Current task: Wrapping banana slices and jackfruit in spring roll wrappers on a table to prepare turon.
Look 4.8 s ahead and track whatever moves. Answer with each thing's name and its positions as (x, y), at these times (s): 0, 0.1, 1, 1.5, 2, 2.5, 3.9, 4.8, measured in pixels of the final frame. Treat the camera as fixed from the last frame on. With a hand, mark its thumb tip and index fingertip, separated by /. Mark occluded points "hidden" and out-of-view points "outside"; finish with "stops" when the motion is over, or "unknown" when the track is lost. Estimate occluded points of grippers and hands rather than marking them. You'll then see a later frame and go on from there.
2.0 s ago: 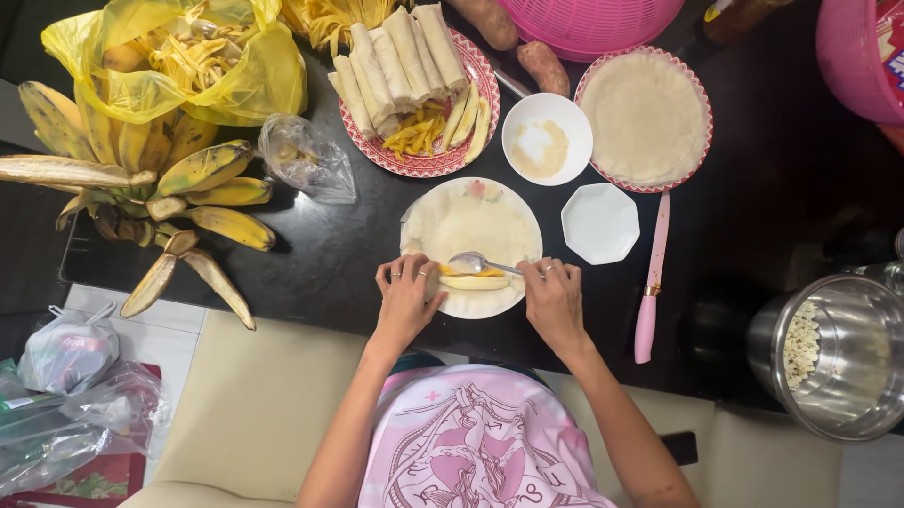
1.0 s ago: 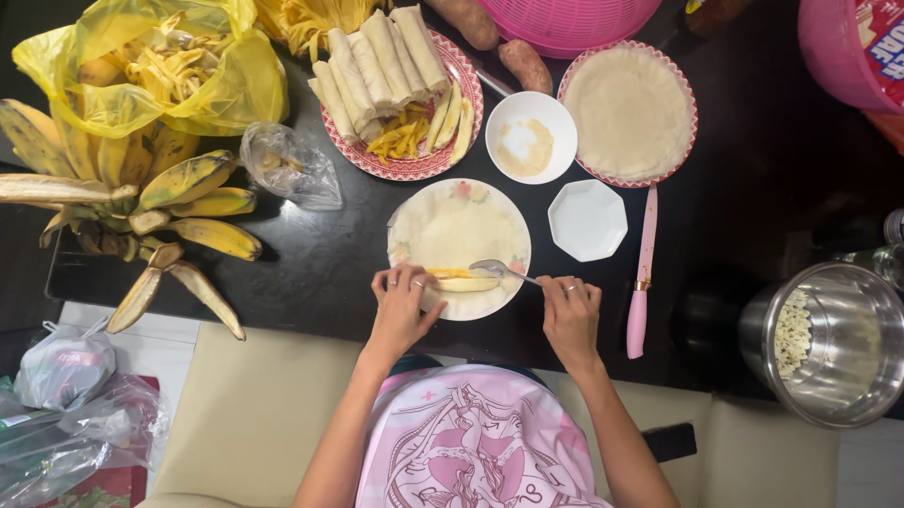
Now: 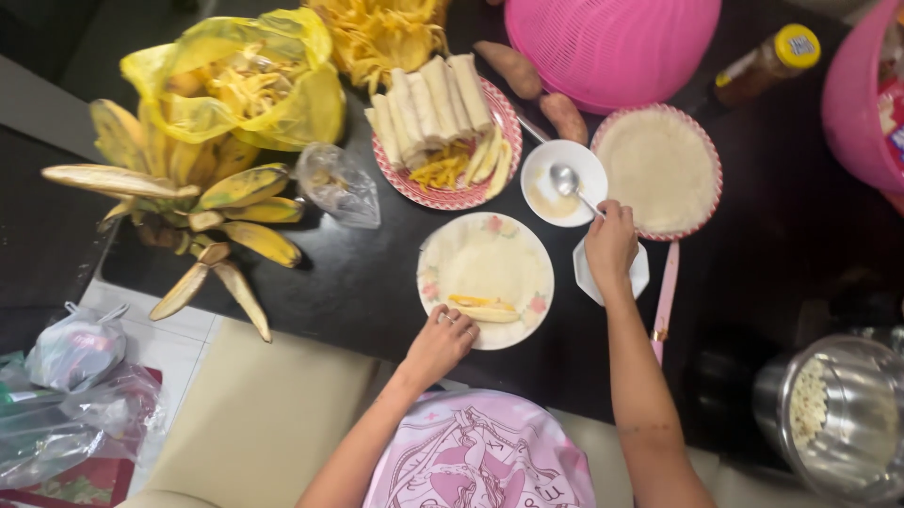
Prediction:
spring roll wrapper with banana and jackfruit filling: (484, 278) (483, 277) (482, 277) (481, 270) (481, 269) (480, 263) stops
left hand: (473, 337)/(471, 332) (471, 338)/(471, 332) (471, 332)/(472, 326) (466, 302)/(467, 296) (487, 310)/(486, 280) (480, 298)/(480, 288) (463, 298)/(476, 273) (448, 279)/(436, 273)
right hand: (600, 220)/(600, 211) (584, 210)/(589, 206) (490, 297)/(485, 291) (501, 315)/(499, 312) (500, 292)/(504, 282) (492, 291)/(488, 288) (498, 300)/(489, 287) (502, 299)/(486, 283)

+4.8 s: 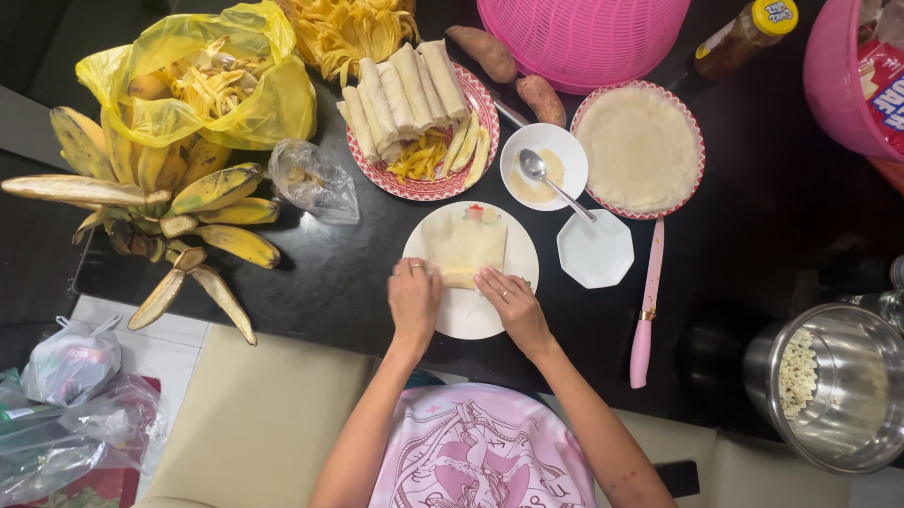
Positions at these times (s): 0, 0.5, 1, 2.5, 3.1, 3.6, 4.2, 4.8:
spring roll wrapper with banana and jackfruit filling: (462, 257) (473, 257) (479, 242) (494, 258) (493, 257) (493, 257) (492, 255) (482, 248)
left hand: (436, 274)/(424, 269) (460, 288)/(467, 266) (468, 244)/(463, 242) (509, 263)/(484, 221) (505, 268)/(485, 219) (506, 267)/(484, 222) (498, 245)/(476, 247) (493, 236)/(490, 219)
right hand: (491, 292)/(474, 276) (487, 285)/(478, 270) (498, 248)/(496, 247) (573, 255)/(582, 244) (522, 266)/(502, 247) (530, 280)/(517, 271) (501, 276)/(506, 257) (485, 264)/(491, 258)

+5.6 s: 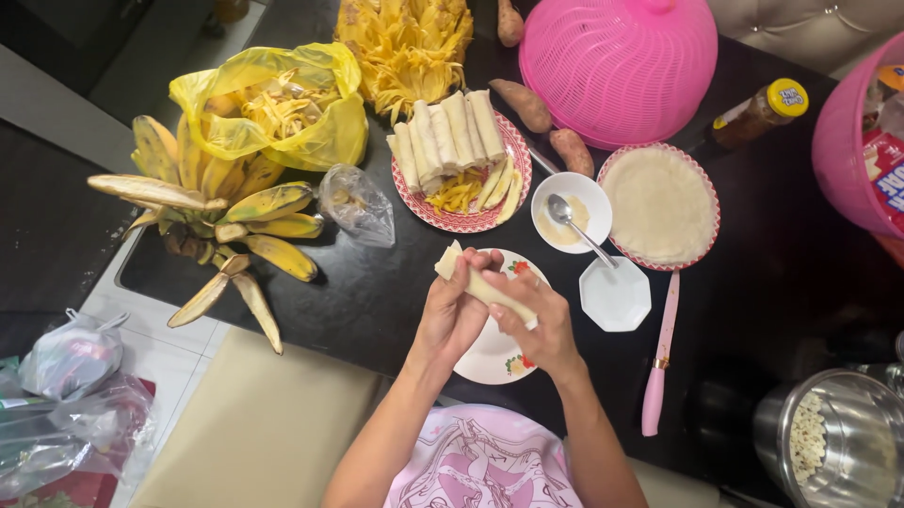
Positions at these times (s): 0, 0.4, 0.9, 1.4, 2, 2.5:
spring roll wrapper with banana and jackfruit filling: (484, 289) (477, 279) (446, 276) (474, 121) stops
thin round empty spring roll wrapper: (658, 205) (658, 205) (658, 205) (658, 205) (654, 198) (701, 195)
left hand: (463, 257)/(472, 257) (452, 251)/(461, 243) (449, 259)/(441, 248) (409, 236)/(396, 221) (572, 285)/(580, 277) (590, 267)/(581, 253)
right hand: (493, 306)/(487, 274) (488, 307)/(470, 287) (445, 297)/(453, 260) (443, 137)/(454, 120) (622, 244)/(627, 230) (758, 172)/(749, 168)

